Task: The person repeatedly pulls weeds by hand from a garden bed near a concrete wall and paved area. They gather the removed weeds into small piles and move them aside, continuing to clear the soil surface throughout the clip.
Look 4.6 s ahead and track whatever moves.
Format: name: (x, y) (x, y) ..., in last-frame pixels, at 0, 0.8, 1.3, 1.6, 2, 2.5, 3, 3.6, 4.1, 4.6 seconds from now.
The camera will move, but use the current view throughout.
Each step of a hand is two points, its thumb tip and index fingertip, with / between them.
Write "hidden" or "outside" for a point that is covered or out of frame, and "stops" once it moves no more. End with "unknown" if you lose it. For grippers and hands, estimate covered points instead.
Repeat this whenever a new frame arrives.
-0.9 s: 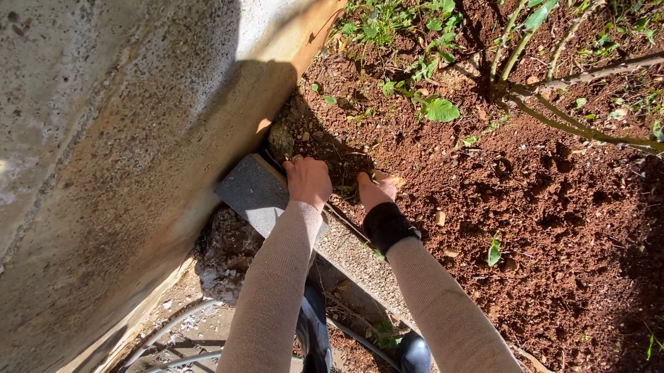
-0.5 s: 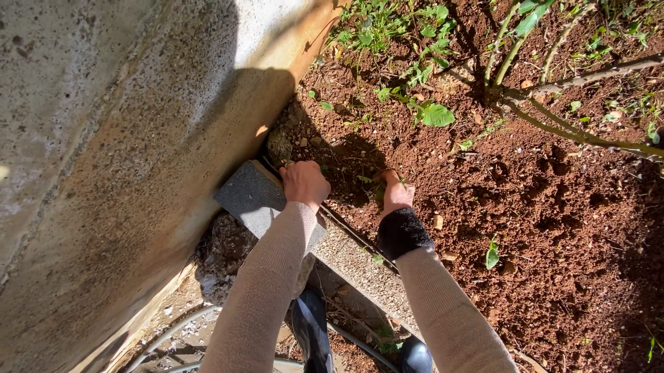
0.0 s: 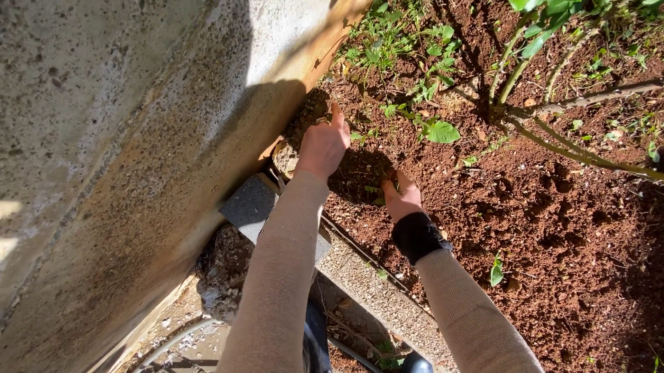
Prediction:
small green weed sprig: (330, 115) (327, 108) (355, 114) (367, 117) (357, 118) (353, 114) (352, 109) (355, 109) (356, 111) (359, 106)
broad-leaved weed: (441, 132) (441, 132) (441, 132) (429, 136) (392, 134) (397, 115) (400, 124) (404, 133) hidden hidden
weed with small rounded leaves: (440, 50) (440, 50) (440, 50) (440, 50) (440, 50) (440, 50) (440, 50) (440, 50) (440, 50) (442, 32)
left hand: (331, 137)/(334, 130) (325, 126)/(323, 130) (363, 132)/(362, 124) (369, 131)/(370, 125) (355, 127)/(353, 122) (361, 119)/(359, 116) stops
right hand: (388, 181)/(391, 174) (380, 184)/(391, 178) (392, 129)/(382, 102) (390, 129)/(397, 111) (402, 128)/(398, 118) (405, 99)/(404, 93) (417, 107)/(421, 86) (409, 120)/(410, 120) (419, 35)/(425, 16) (411, 43)/(424, 48)

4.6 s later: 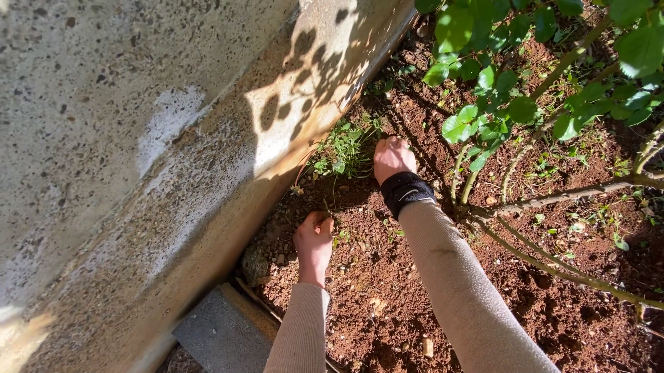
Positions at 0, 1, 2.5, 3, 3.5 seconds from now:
broad-leaved weed: hidden (364, 188) (349, 197) (343, 203) (347, 209)
right hand: (378, 153)/(390, 157) (393, 140)/(401, 143) (347, 169)/(360, 163) (345, 168)/(358, 179) (347, 167)/(359, 171)

